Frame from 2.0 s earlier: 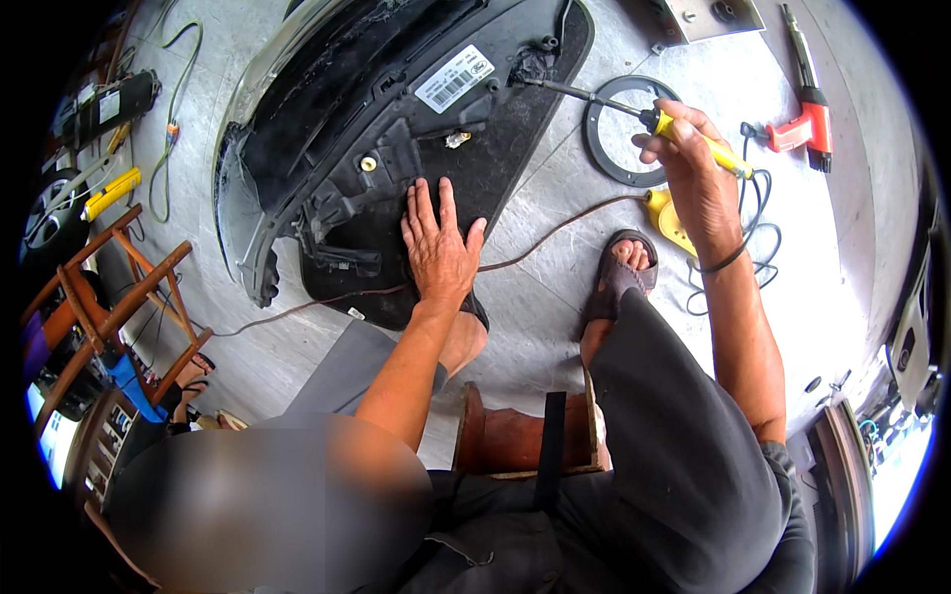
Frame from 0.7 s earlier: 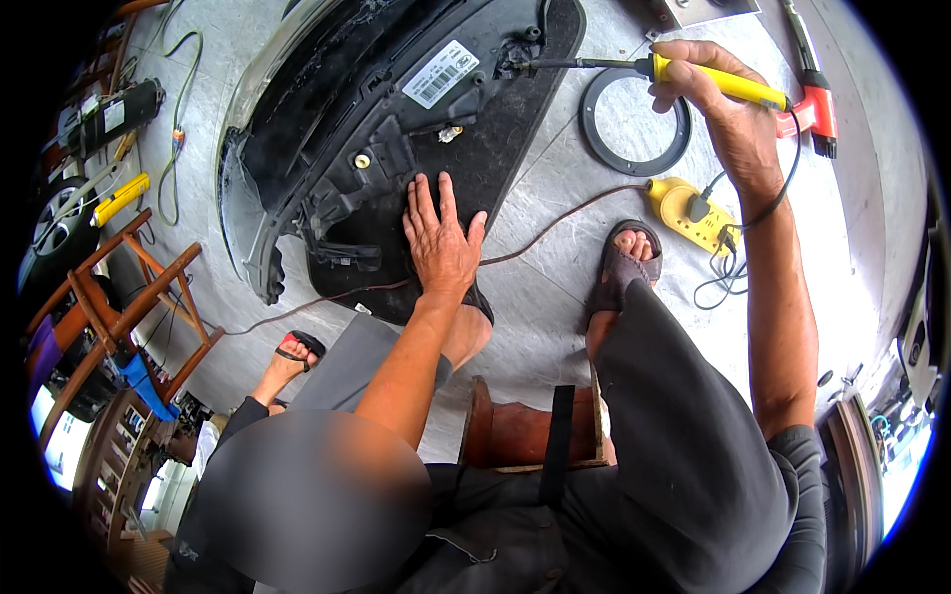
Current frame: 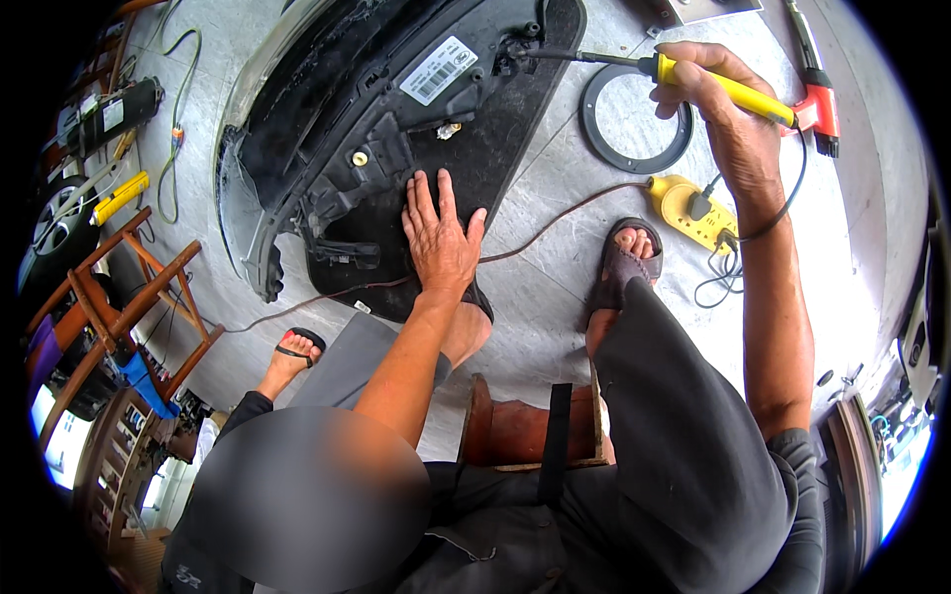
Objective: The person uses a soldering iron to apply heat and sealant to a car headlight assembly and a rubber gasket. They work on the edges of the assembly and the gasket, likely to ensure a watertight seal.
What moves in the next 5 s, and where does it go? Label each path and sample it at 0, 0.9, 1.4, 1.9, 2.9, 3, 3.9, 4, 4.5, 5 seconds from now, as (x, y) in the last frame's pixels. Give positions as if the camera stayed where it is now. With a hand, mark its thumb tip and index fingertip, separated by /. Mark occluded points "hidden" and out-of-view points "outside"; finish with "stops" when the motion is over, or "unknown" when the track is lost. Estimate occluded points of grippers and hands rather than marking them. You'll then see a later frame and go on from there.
yellow-handled soldering iron: (663, 68) (666, 79) (665, 73) (659, 74) (668, 73) (659, 75) (650, 93) (649, 96) stops
right hand: (682, 73)/(660, 55) (686, 84)/(662, 66) (682, 77)/(659, 61) (674, 77)/(652, 62) (687, 72)/(663, 61) (679, 74)/(655, 65) (663, 92)/(646, 84) (663, 93)/(646, 86) (661, 100)/(646, 89) (656, 105)/(643, 90)

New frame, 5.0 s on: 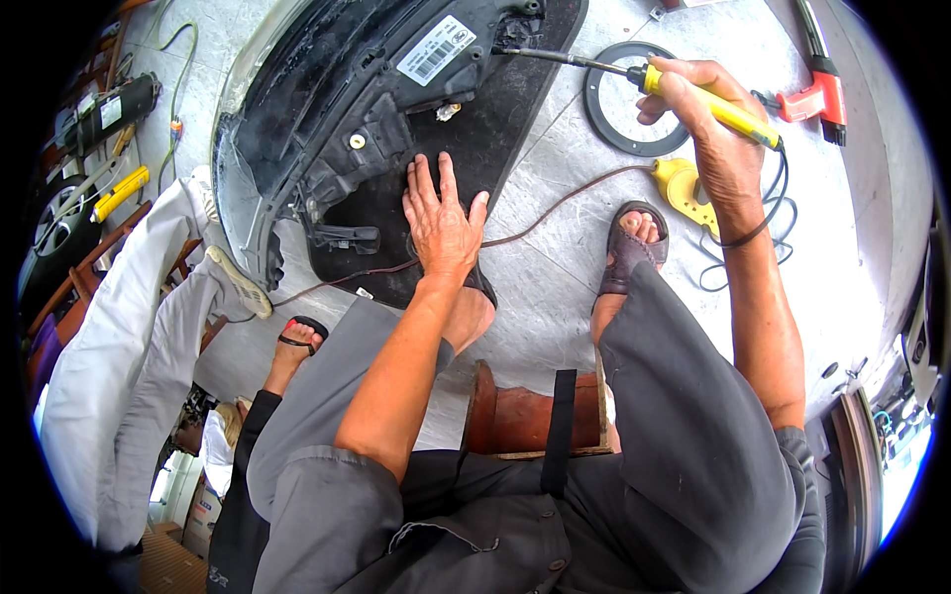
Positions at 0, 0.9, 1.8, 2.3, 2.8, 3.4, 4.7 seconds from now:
yellow-handled soldering iron: (651, 79) (664, 67) (663, 43) (657, 45) (664, 43) (667, 44) (661, 77)
right hand: (662, 83)/(648, 69) (680, 75)/(659, 53) (686, 51)/(660, 32) (681, 54)/(654, 34) (688, 50)/(661, 31) (691, 50)/(666, 32) (680, 77)/(658, 67)

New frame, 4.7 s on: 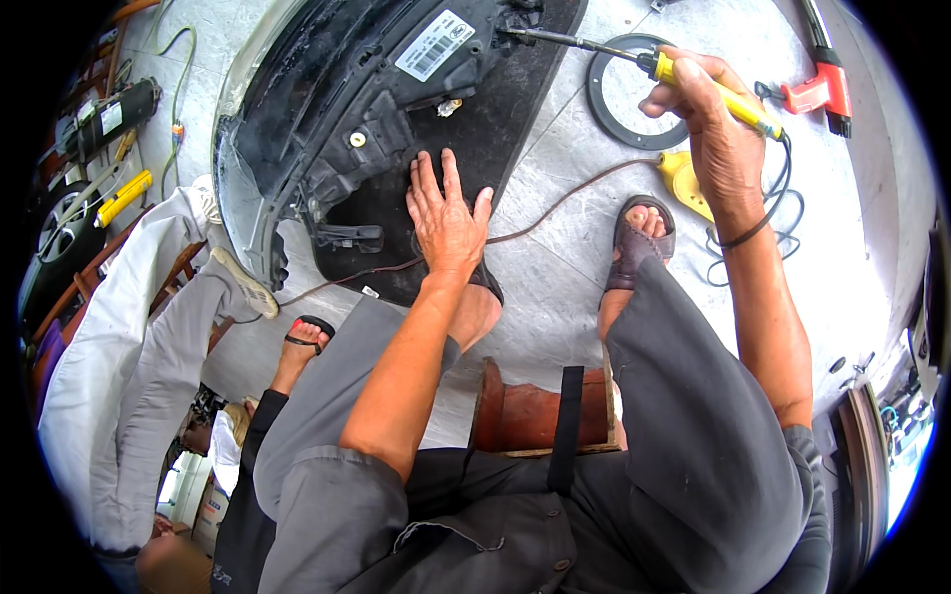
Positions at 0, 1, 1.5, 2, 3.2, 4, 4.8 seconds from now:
yellow-handled soldering iron: (663, 68) (649, 94) (653, 95) (657, 77) (659, 75) (656, 80) (712, 85)
right hand: (683, 69)/(660, 58) (663, 97)/(646, 85) (665, 101)/(650, 81) (673, 81)/(652, 64) (678, 82)/(654, 64) (677, 84)/(653, 67) (730, 91)/(701, 64)

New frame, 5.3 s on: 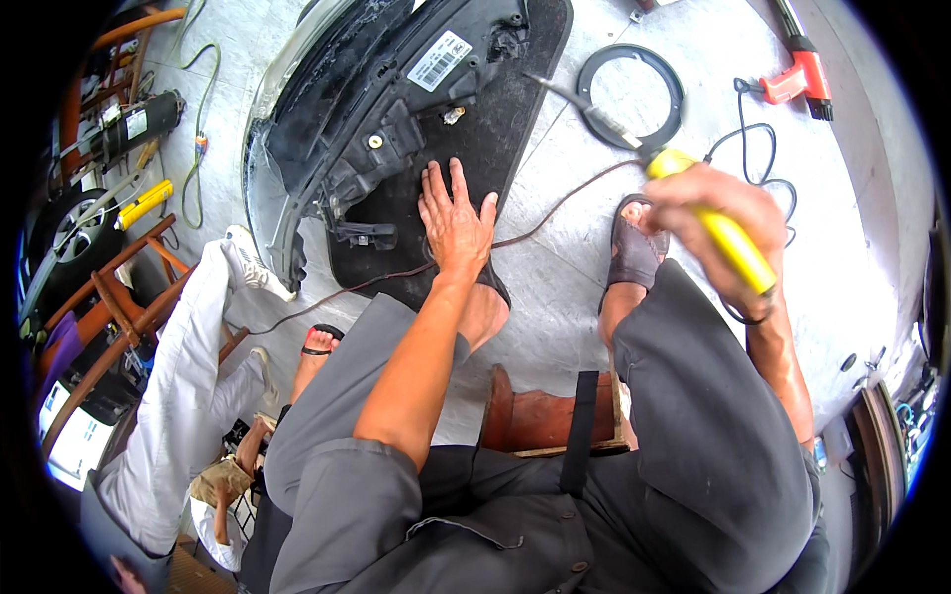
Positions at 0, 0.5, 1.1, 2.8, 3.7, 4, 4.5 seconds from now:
yellow-handled soldering iron: (663, 163) (633, 172) (597, 167) (561, 159) (572, 154) stops
right hand: (661, 243)/(641, 196) (634, 244)/(633, 227) (596, 181)/(591, 163) (555, 173)/(549, 170) (563, 169)/(563, 163) stops

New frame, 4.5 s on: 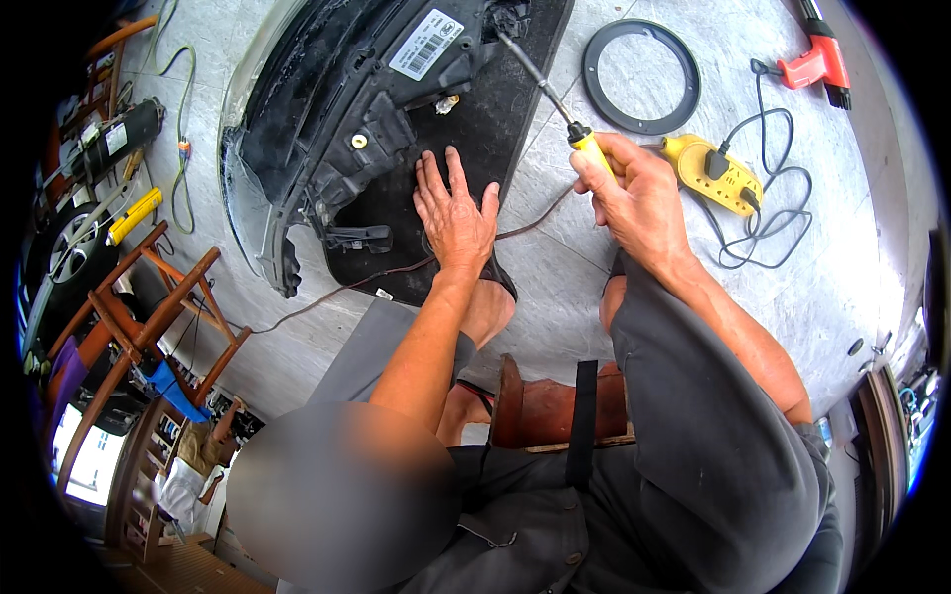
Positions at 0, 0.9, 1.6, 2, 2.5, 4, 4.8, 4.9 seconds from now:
yellow-handled soldering iron: (584, 143) (573, 157) (566, 147) (570, 148) (574, 147) (734, 119) (726, 99) (727, 99)
black ring gasket: (640, 77) (640, 77) (640, 77) (640, 77) (640, 77) (640, 77) (623, 88) (623, 89)
right hand: (575, 160)/(576, 153) (569, 173)/(559, 174) (560, 165)/(553, 165) (561, 167)/(558, 162) (565, 168)/(564, 161) (737, 127)/(736, 128) (733, 106)/(736, 109) (734, 106)/(738, 107)

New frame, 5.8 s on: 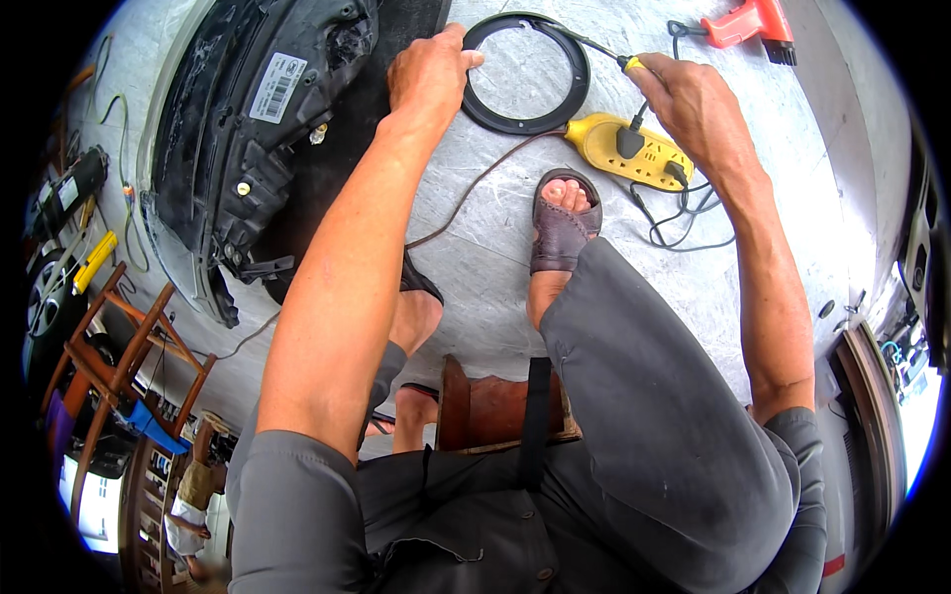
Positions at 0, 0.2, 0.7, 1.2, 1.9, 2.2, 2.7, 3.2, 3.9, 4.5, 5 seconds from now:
yellow-handled soldering iron: (632, 64) (629, 63) (622, 58) (622, 50) (623, 41) (616, 43) (615, 37) (630, 55) (627, 58) (614, 50) (601, 44)
left hand: (474, 54)/(455, 50) (468, 51)/(460, 49) (475, 48)/(458, 46) (469, 50)/(461, 50) (475, 49)/(460, 43) (473, 49)/(459, 47) (474, 48)/(458, 44) (483, 56)/(458, 74) (491, 61)/(468, 85) stops
right hand: (636, 69)/(647, 72) (631, 71)/(650, 79) (626, 67)/(651, 79) (627, 56)/(651, 66) (628, 47)/(649, 54) (624, 51)/(645, 52) (621, 42)/(646, 46) (634, 58)/(654, 66) (630, 59)/(658, 76) (616, 48)/(647, 65) (618, 45)/(636, 63)

